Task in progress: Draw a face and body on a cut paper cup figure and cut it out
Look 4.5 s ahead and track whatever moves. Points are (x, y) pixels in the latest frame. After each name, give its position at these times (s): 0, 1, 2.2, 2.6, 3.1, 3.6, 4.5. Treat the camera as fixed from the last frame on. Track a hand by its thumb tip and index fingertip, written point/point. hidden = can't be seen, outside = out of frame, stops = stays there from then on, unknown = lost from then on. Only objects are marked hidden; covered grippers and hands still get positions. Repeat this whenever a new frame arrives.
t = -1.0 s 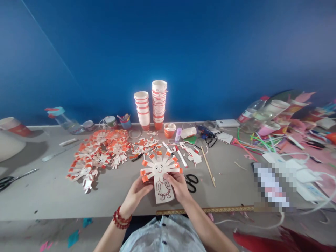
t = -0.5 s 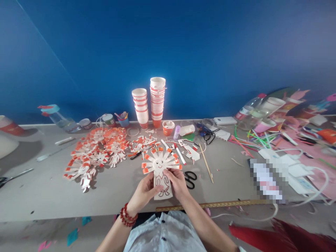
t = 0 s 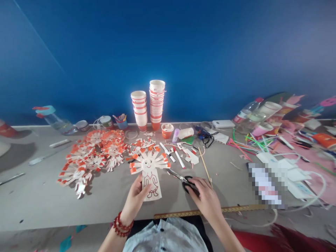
cut paper cup figure with drawn face and body: (150, 171) (144, 164) (150, 167) stops
black-handled scissors: (183, 180) (173, 194) (168, 198) stops
left hand: (152, 183)/(151, 174) (146, 175)/(143, 165) (150, 180)/(145, 168) (150, 179)/(148, 169) (151, 179)/(148, 167) (152, 180)/(150, 169) (152, 179)/(151, 171)
right hand: (189, 185)/(187, 181) (172, 202)/(178, 203) (169, 206)/(173, 205) (168, 207)/(173, 205) (166, 206)/(174, 204) stops

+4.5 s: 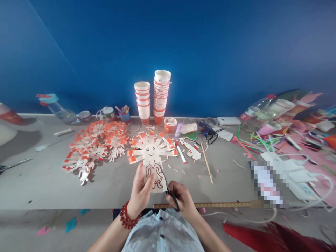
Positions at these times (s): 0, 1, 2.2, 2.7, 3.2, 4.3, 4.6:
cut paper cup figure with drawn face and body: (152, 160) (155, 161) (159, 166) (160, 167) (162, 168) (162, 168) (163, 170)
left hand: (154, 171)/(153, 163) (155, 173)/(154, 160) (155, 176)/(160, 163) (157, 179)/(163, 170) (158, 179)/(163, 169) stops
right hand: (165, 196)/(174, 197) (166, 195)/(176, 198) (172, 199)/(184, 196) (172, 200)/(183, 195) (172, 200)/(180, 195) (173, 201)/(180, 194) (175, 201)/(176, 193)

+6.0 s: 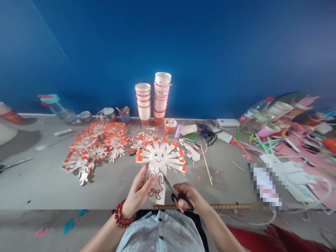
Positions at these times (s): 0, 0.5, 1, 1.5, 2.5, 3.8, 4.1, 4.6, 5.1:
cut paper cup figure with drawn face and body: (158, 166) (157, 167) (156, 167) (158, 168) (157, 171) (163, 173) (163, 173) (161, 170) (158, 167)
left hand: (155, 175)/(156, 163) (155, 173)/(158, 163) (153, 171)/(156, 169) (156, 171)/(157, 176) (155, 170)/(154, 175) (161, 175)/(160, 182) (162, 174)/(161, 182) (160, 172)/(160, 178) (156, 170)/(157, 169)
right hand: (179, 204)/(179, 202) (175, 202)/(179, 203) (173, 201)/(180, 198) (173, 206)/(179, 198) (173, 204)/(178, 196) (174, 202)/(173, 195) (174, 200)/(174, 194) (175, 201)/(175, 196) (180, 206)/(180, 205)

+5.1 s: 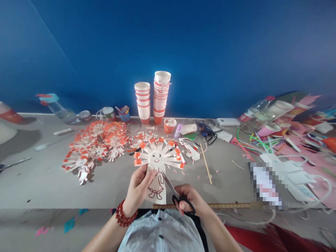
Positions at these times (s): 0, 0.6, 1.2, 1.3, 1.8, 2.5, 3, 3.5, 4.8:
black-handled scissors: (175, 193) (174, 194) (173, 197) (173, 198) (174, 200) (174, 202) (175, 202) (174, 201) (188, 197)
left hand: (155, 170)/(157, 169) (155, 171)/(157, 171) (155, 170)/(157, 173) (154, 170)/(157, 173) (155, 171)/(158, 176) (155, 172)/(158, 176) (155, 173)/(159, 177) (154, 172)/(157, 177) (155, 171)/(159, 169)
right hand: (179, 206)/(180, 205) (176, 206)/(181, 202) (172, 207)/(179, 201) (172, 207)/(179, 203) (171, 208)/(177, 204) (169, 208)/(173, 205) (170, 210)/(172, 207) (168, 209)/(173, 207) (191, 213)/(197, 205)

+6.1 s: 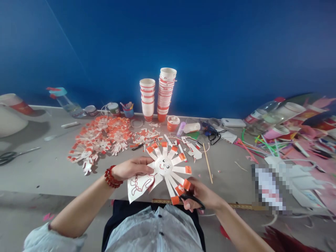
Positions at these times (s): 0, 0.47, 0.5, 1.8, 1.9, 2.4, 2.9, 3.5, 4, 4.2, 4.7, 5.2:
left hand: (154, 171)/(158, 170) (157, 173)/(160, 175) (158, 173)/(159, 176) (158, 172)/(157, 176) (158, 173)/(157, 176) (158, 171)/(157, 175) (161, 173)/(152, 176) (162, 172)/(153, 176) (161, 171)/(152, 175) (161, 172)/(152, 174) (161, 172)/(154, 175) (159, 169)/(148, 172)
right hand: (181, 207)/(180, 197) (183, 208)/(184, 200) (183, 208)/(184, 200) (182, 204)/(191, 200) (182, 204)/(191, 200) (182, 204)/(191, 197) (180, 205)/(185, 196) (180, 207)/(182, 193) (177, 206)/(187, 193) (177, 208)/(186, 193) (176, 209)/(187, 193) (175, 205)/(185, 193)

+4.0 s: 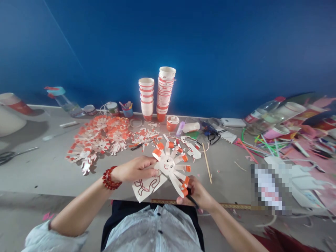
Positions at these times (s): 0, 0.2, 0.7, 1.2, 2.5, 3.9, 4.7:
cut paper cup figure with drawn face and body: (162, 170) (162, 170) (162, 170) (161, 168) (163, 166) (165, 167) (159, 158)
black-handled scissors: (188, 195) (188, 194) (188, 195) (185, 194) (188, 166) (183, 168) (184, 173)
left hand: (160, 171)/(150, 175) (160, 172)/(151, 175) (160, 172)/(152, 175) (157, 169)/(146, 172) (163, 166)/(165, 163) (165, 167)/(163, 166) (158, 157)/(159, 153)
right hand: (176, 206)/(185, 193) (175, 208)/(185, 193) (174, 209)/(186, 193) (173, 205)/(184, 193) (169, 168)/(171, 163) (171, 169)/(175, 166) (167, 177)/(172, 171)

